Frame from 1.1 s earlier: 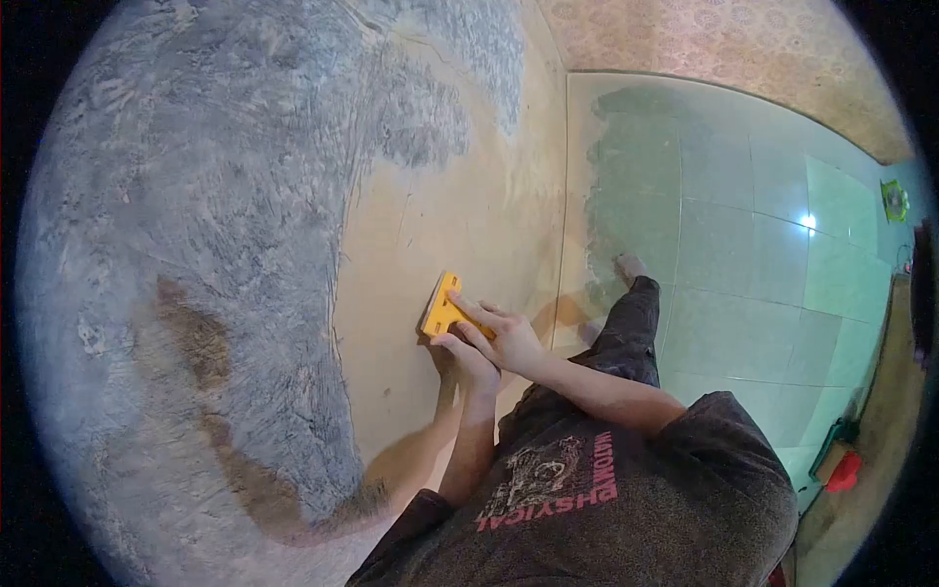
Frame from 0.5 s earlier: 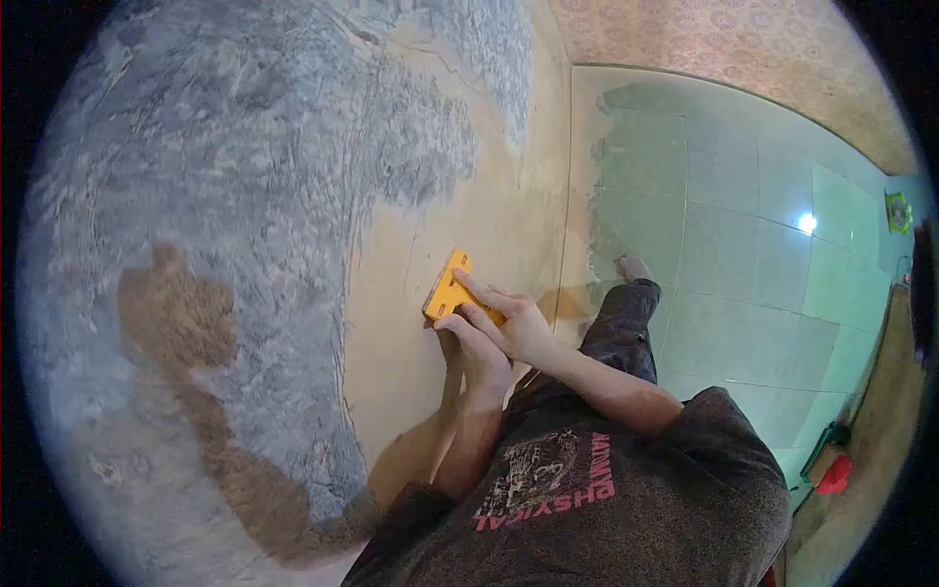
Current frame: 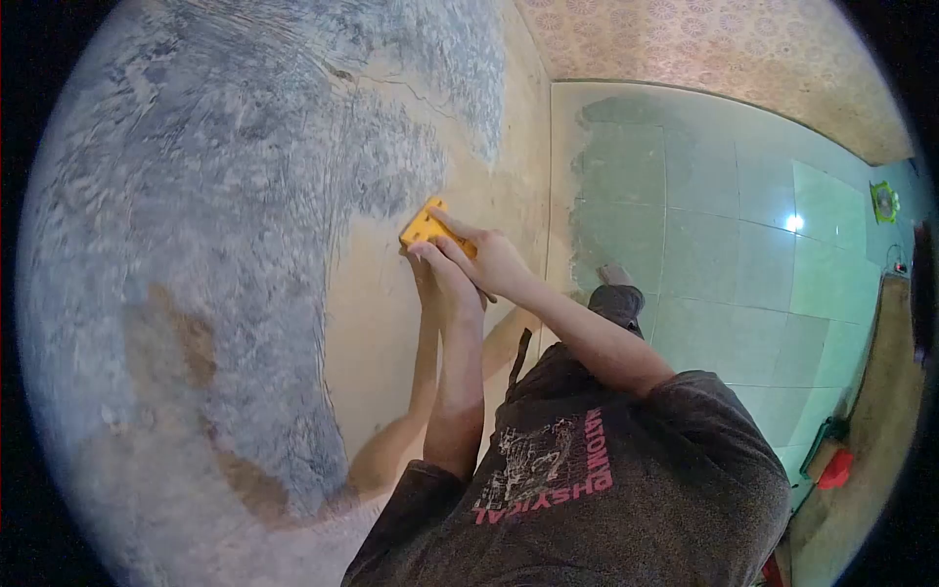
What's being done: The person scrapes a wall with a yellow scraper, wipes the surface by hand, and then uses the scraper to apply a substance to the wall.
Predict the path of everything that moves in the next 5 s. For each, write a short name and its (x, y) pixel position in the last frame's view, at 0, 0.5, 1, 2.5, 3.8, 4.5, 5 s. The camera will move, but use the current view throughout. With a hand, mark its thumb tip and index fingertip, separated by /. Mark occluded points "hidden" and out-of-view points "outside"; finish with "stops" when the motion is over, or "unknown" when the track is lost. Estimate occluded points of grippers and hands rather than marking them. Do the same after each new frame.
yellow scraper: (430, 230) (438, 334) (440, 313) (441, 341) (448, 203) (438, 350) (441, 348)
left hand: (407, 249)/(436, 235) (420, 355)/(450, 323) (461, 317)/(468, 312) (416, 371)/(449, 326) (428, 218)/(472, 227) (411, 381)/(449, 348) (417, 381)/(445, 336)
right hand: (441, 250)/(439, 217) (453, 349)/(445, 316) (453, 329)/(445, 294) (454, 358)/(444, 327) (458, 219)/(454, 191) (450, 365)/(439, 331) (453, 364)/(441, 333)

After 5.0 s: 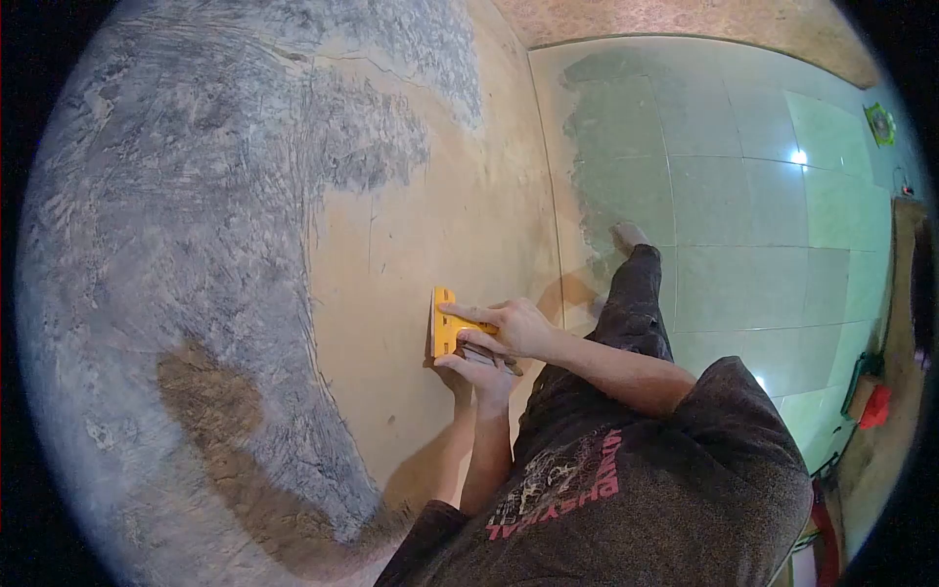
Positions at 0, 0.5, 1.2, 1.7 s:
yellow scraper: (450, 324) (445, 275) (444, 229) (447, 188)
left hand: (429, 364)/(455, 313) (417, 315)/(465, 279) (423, 261)/(470, 240) (423, 208)/(471, 210)
right hand: (466, 340)/(448, 307) (459, 290)/(444, 257) (459, 239)/(443, 207) (460, 199)/(447, 175)

